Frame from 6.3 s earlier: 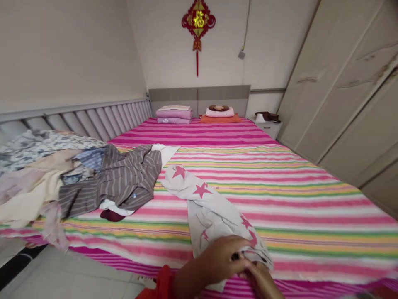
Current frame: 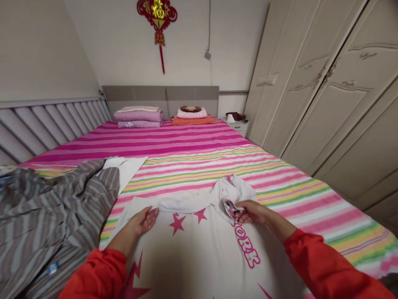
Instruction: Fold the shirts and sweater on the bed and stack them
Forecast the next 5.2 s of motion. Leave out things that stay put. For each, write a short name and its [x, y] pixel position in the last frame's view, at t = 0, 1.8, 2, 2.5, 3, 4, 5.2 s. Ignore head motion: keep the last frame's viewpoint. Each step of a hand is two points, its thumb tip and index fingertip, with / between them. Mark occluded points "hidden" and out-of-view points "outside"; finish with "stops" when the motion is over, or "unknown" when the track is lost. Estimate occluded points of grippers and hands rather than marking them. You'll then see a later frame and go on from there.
white T-shirt with pink stars: [196, 257] [192, 229] [194, 229] [194, 229] [190, 230] [191, 240] [190, 243]
left hand: [153, 206]/[157, 207] [137, 180]/[133, 183] [152, 181]/[148, 175] [186, 189]/[185, 181] [139, 205]/[137, 197] [137, 263]/[135, 246] unknown
right hand: [234, 206]/[234, 211] [250, 187]/[251, 190] [249, 186]/[248, 187] [210, 191]/[210, 184] [234, 193]/[235, 187] [250, 246]/[249, 229] outside

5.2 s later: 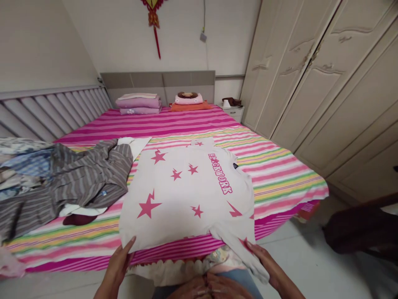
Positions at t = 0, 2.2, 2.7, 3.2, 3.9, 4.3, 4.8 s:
white T-shirt with pink stars: [187, 189] [183, 170] [183, 172] [184, 180] stops
right hand: [244, 242]/[241, 247] [241, 185]/[244, 179] [246, 177]/[247, 181] [253, 190]/[254, 192] [209, 187]/[206, 181] [204, 180]/[205, 173] [207, 185]/[207, 177]

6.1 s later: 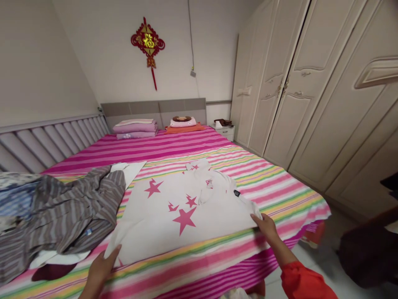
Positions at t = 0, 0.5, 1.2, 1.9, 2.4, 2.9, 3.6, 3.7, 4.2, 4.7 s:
white T-shirt with pink stars: [180, 206] [185, 216] [186, 217] [186, 218] [186, 216] [186, 217] [186, 217] [187, 219] [185, 220] [186, 223]
right hand: [252, 213]/[256, 218] [259, 221]/[262, 223] [222, 197]/[211, 192] [223, 218]/[223, 202] [214, 231]/[208, 221] [238, 216]/[239, 212] [208, 228]/[206, 214] [207, 223]/[204, 215] [207, 170]/[211, 165] [201, 171]/[205, 169]

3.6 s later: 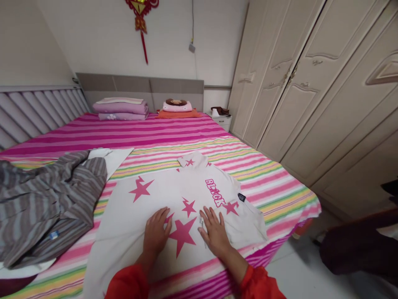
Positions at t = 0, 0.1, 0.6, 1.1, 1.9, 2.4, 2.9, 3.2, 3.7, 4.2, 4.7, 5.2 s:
white T-shirt with pink stars: [178, 214] [179, 217] [177, 215] [177, 218] [181, 229] [182, 230] [181, 228] [180, 227] [181, 228] [179, 225] [177, 225] [177, 227]
left hand: [168, 220]/[170, 210] [168, 220]/[170, 210] [168, 222]/[170, 211] [169, 224]/[171, 212] [168, 219]/[167, 209] [140, 196]/[141, 200] [115, 218]/[109, 219] [112, 221]/[104, 225] [106, 228]/[99, 220] [162, 214]/[162, 204] stops
right hand: [202, 228]/[200, 211] [201, 222]/[198, 212] [203, 162]/[208, 157] [196, 163]/[200, 160] [215, 205]/[214, 199] [215, 210]/[219, 200] [217, 211]/[220, 210] [223, 201]/[228, 201] [231, 211]/[232, 211] [222, 198]/[228, 196] [229, 185]/[229, 188] [231, 183]/[231, 181]

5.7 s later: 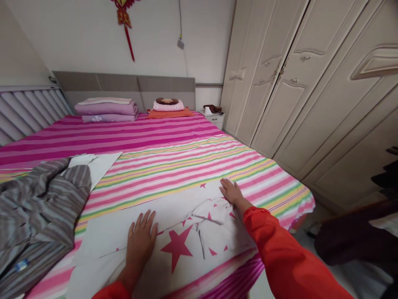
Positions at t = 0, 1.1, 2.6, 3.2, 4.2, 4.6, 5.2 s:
white T-shirt with pink stars: [172, 236] [172, 238] [173, 237] [174, 237] [177, 238] [179, 237] [180, 235]
right hand: [220, 185]/[218, 182] [220, 205]/[213, 198] [193, 209]/[193, 196] [194, 207]/[193, 200] [191, 209]/[192, 197] [187, 217]/[189, 205] [187, 217]/[189, 205]

